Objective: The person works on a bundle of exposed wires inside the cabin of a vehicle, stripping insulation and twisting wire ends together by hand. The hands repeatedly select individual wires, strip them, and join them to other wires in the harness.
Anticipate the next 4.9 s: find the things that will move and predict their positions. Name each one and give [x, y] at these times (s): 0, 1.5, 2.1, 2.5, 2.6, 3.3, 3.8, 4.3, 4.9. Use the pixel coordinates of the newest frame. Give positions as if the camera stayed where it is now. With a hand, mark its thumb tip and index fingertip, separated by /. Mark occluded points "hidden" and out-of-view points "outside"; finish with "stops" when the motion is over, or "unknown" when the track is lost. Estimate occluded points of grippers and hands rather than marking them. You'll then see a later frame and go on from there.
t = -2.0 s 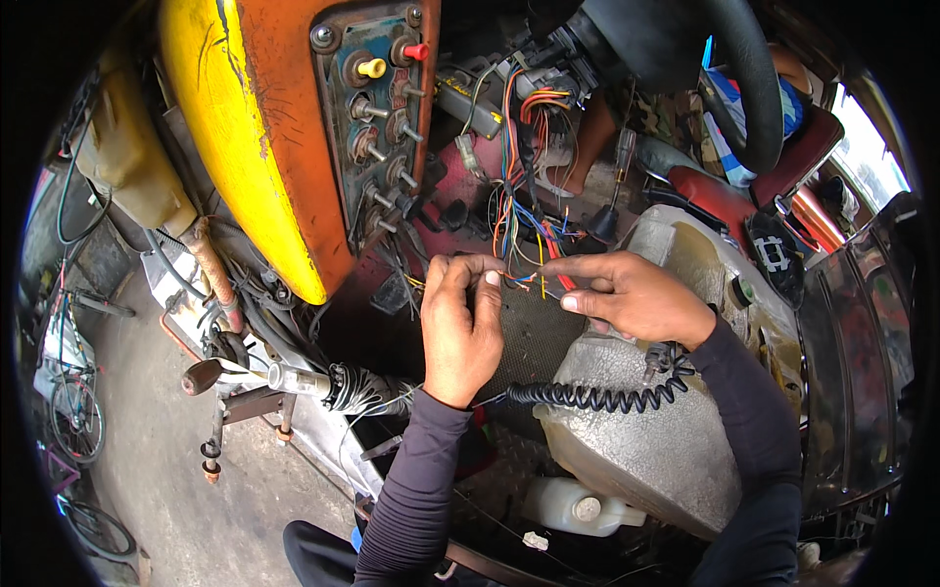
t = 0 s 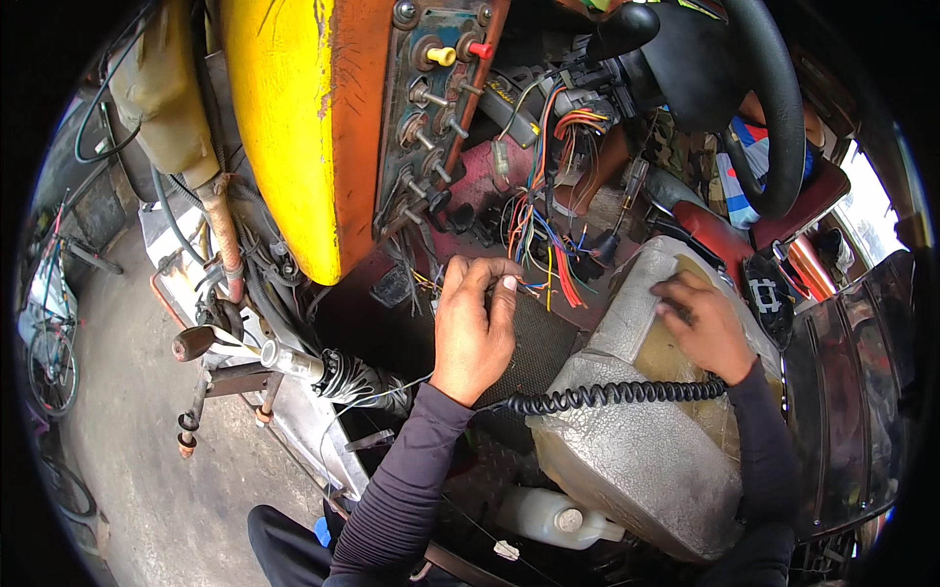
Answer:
left hand: [507, 280]/[509, 271] [522, 283]/[524, 289] [525, 287]/[527, 299] [530, 293]/[526, 307] [531, 294]/[527, 311] [531, 299]/[529, 319] [533, 303]/[534, 318] [534, 319]/[543, 318] [541, 318]/[543, 316]
right hand: [664, 313]/[658, 295] [551, 295]/[553, 294] [565, 318]/[564, 309] [552, 311]/[553, 324] [555, 308]/[555, 323] [549, 308]/[547, 327] [547, 325]/[558, 323] [553, 317]/[554, 326] [557, 295]/[554, 308]

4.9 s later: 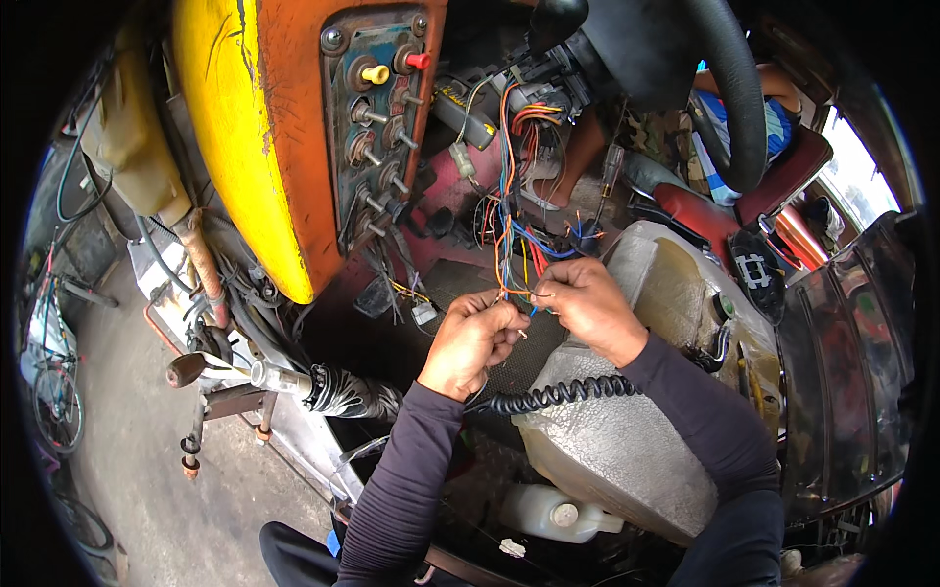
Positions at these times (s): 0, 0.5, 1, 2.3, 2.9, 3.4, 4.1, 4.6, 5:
left hand: [519, 316]/[521, 314] [505, 320]/[504, 324] [504, 310]/[510, 309] [500, 311]/[506, 314] [487, 286]/[492, 310] [566, 295]/[570, 311] [520, 307]/[520, 318] [526, 306]/[541, 311] [532, 304]/[537, 308]
right hand: [534, 291]/[532, 305] [563, 254]/[562, 265] [584, 282]/[578, 282] [548, 316]/[545, 297] [563, 276]/[565, 281] [582, 286]/[581, 290] [565, 284]/[562, 290] [555, 297]/[551, 300] [553, 300]/[546, 303]

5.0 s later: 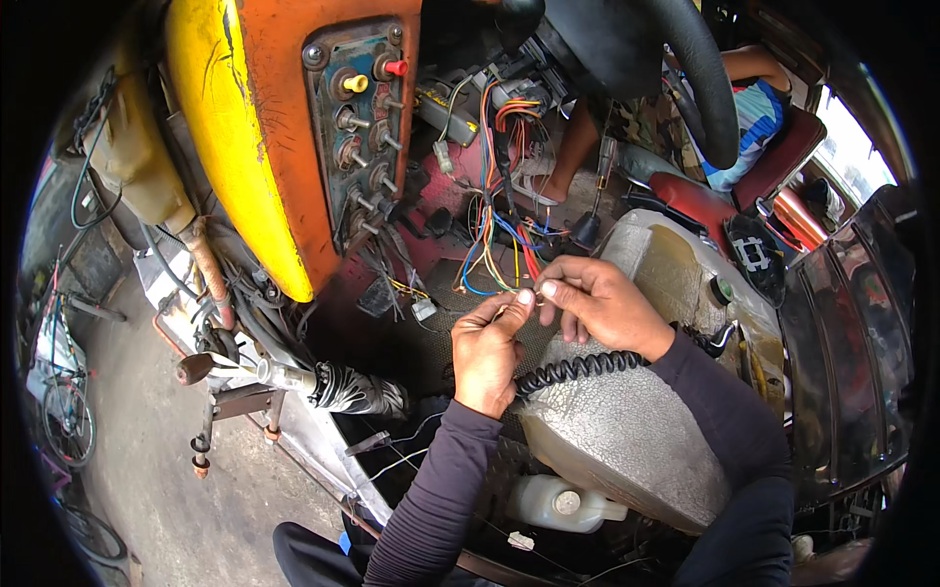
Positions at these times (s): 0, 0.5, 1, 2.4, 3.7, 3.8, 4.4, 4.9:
test light probe with coiled black cord: [590, 364] [590, 364] [590, 364] [590, 364] [627, 363] [625, 374] [634, 395] [638, 382]
left hand: [526, 294]/[531, 298] [523, 294]/[527, 299] [530, 298]/[536, 298] [524, 292]/[533, 300] [446, 305]/[455, 280] [437, 290]/[443, 268] [497, 291]/[505, 260] [496, 280]/[504, 262]
right hand: [545, 289]/[539, 293] [543, 314]/[540, 290] [550, 309]/[553, 299] [556, 298]/[555, 288] [702, 336]/[725, 333] [702, 338]/[717, 312] [579, 297]/[571, 267] [552, 293]/[530, 256]

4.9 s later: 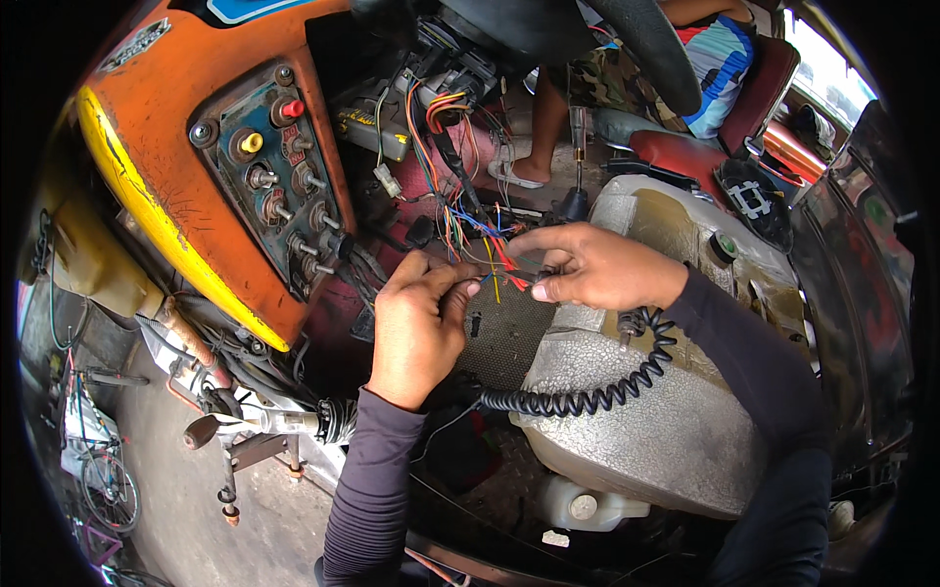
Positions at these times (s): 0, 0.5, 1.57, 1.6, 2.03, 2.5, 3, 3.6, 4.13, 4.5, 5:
test light probe with coiled black cord: [617, 393] [609, 382] [491, 287] [491, 284] [490, 285] [511, 343] [602, 365] [599, 367] [598, 369] [610, 371] [601, 386]
left hand: [468, 290]/[472, 270] [458, 283]/[458, 268] [445, 282]/[438, 273] [445, 282]/[438, 273] [448, 282]/[442, 269] [440, 281]/[435, 270] [440, 281]/[432, 270] [432, 282]/[427, 271] stops
right hand: [530, 292]/[501, 257] [521, 297]/[493, 270] [386, 40]/outside [389, 38]/outside [373, 40]/outside [491, 125]/[470, 57] [516, 302]/[500, 268] [513, 296]/[498, 277] [513, 294]/[498, 281] [548, 306]/[529, 264] [526, 323]/[502, 283]

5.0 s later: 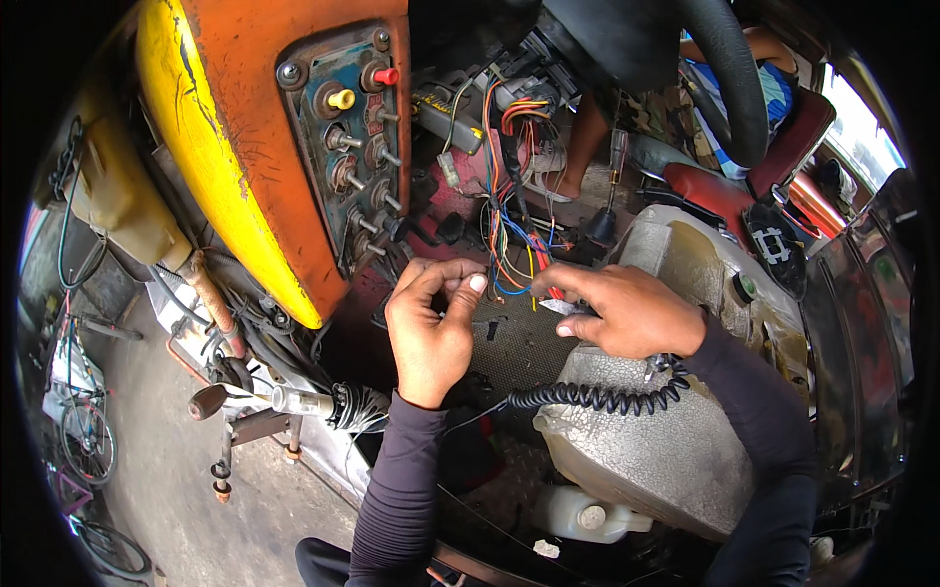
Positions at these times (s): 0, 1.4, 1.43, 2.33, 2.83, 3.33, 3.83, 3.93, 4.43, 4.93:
test light probe with coiled black cord: [629, 402] [606, 418] [606, 418] [616, 416] [621, 410] [625, 413] [656, 386] [649, 368] [646, 375] [632, 424]
black steering column stalk lever: [510, 7] [510, 7] [510, 7] [510, 7] [510, 7] [510, 7] [510, 7] [510, 7] [490, 15] [488, 15]
left hand: [477, 282]/[474, 272] [475, 287]/[474, 278] [475, 285]/[474, 275] [475, 280]/[472, 269] [480, 281]/[475, 269] [494, 253]/[495, 233] [493, 262]/[499, 243] [496, 270]/[500, 251] [485, 286]/[484, 274] [479, 286]/[476, 274]
right hand: [563, 333]/[544, 291] [515, 339]/[495, 294] [514, 337]/[494, 292] [549, 335]/[525, 286] [564, 332]/[543, 290] [565, 336]/[544, 295] [560, 136]/[570, 26] [556, 105]/[570, 7] [562, 170]/[553, 66] [571, 338]/[547, 286]

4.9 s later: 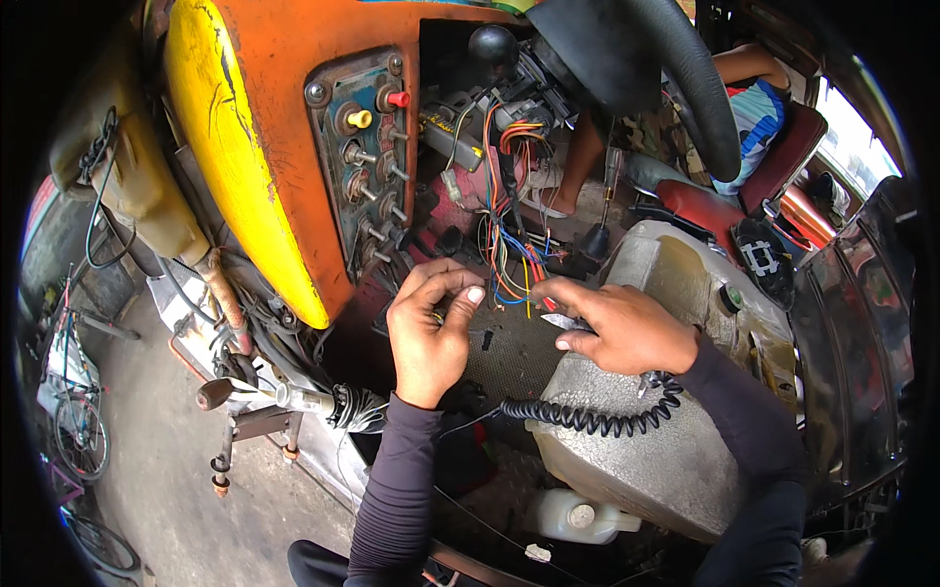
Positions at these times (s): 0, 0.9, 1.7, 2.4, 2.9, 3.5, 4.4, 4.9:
multicolored wire bundle: [508, 245] [508, 246] [510, 246] [510, 243] [518, 251] [521, 245] [534, 242] [534, 238]
test light probe with coiled black cord: [620, 426] [619, 419] [611, 414] [617, 412] [622, 417] [631, 423] [646, 426] [647, 427]
black steering column stalk lever: [492, 47] [492, 47] [492, 47] [492, 47] [492, 47] [492, 47] [514, 34] [537, 22]
left hand: [476, 294]/[473, 282] [471, 297]/[469, 285] [471, 298]/[469, 286] [471, 293]/[470, 282] [481, 264]/[482, 252] [491, 207]/[500, 188] [514, 170]/[531, 153] [517, 159]/[532, 141]
right hand: [561, 344]/[540, 295] [567, 334]/[554, 291] [545, 317]/[531, 297] [566, 328]/[553, 286] [563, 344]/[545, 300] [564, 358]/[539, 314] [573, 352]/[549, 305] [574, 352]/[547, 305]

